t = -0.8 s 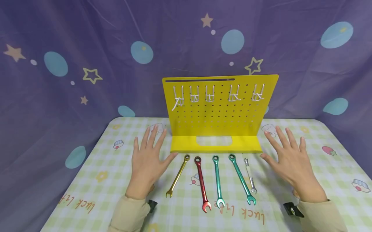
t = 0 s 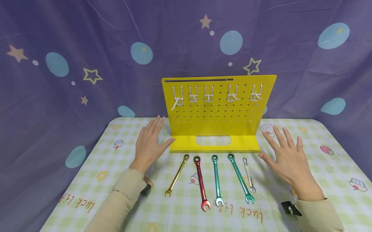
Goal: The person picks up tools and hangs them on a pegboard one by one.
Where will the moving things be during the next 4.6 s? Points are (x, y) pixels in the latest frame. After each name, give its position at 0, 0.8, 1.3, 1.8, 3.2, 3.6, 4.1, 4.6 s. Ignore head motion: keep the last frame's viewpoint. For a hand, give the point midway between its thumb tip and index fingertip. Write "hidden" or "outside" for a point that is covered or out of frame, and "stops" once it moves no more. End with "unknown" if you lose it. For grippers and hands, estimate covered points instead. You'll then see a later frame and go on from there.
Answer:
left hand: (165, 128) (165, 111) (167, 109) (168, 112) stops

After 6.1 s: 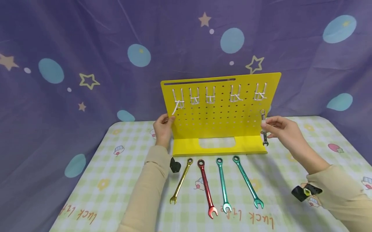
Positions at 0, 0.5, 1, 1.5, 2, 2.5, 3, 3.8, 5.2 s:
small silver wrench: (264, 128) (263, 117) (269, 116) (266, 114) (262, 111) (261, 109) (259, 108) (255, 106) (255, 106)
right hand: (258, 124) (257, 112) (261, 110) (259, 109) (256, 106) (255, 105) (254, 104) (253, 113) (242, 160)

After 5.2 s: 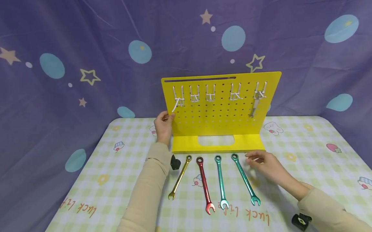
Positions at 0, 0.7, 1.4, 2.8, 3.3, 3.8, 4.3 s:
green ratchet wrench: (245, 179) (245, 178) (244, 179) (246, 170) (250, 156) (252, 142) (250, 130)
right hand: (241, 158) (238, 170) (237, 173) (237, 167) (241, 153) (245, 139) (244, 127)

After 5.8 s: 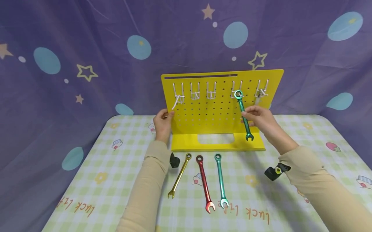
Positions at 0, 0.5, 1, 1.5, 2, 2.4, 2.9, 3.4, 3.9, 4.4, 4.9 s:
green ratchet wrench: (244, 116) (241, 115) (238, 113) (235, 111) stops
right hand: (238, 112) (235, 110) (233, 110) (232, 109) (242, 113) (256, 113) (266, 108) (263, 103) (262, 102) (260, 105) (261, 105)

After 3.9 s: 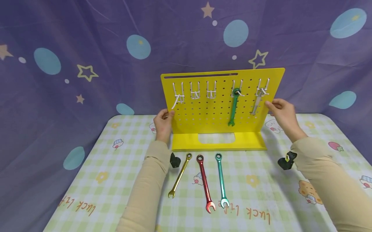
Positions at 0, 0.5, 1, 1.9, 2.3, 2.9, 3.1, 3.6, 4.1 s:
left hand: (169, 110) (168, 110) (167, 110) (188, 143) (207, 164) (215, 172) (215, 172) (219, 171) (221, 172)

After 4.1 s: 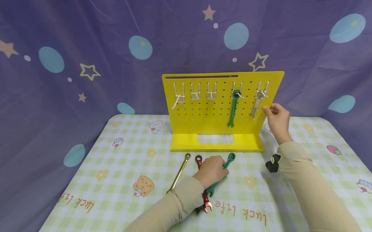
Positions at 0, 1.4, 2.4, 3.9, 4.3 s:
green ratchet wrench: (221, 174) (211, 135) (207, 116) (209, 111) (210, 110)
left hand: (219, 172) (210, 127) (206, 110) (206, 107) (203, 113)

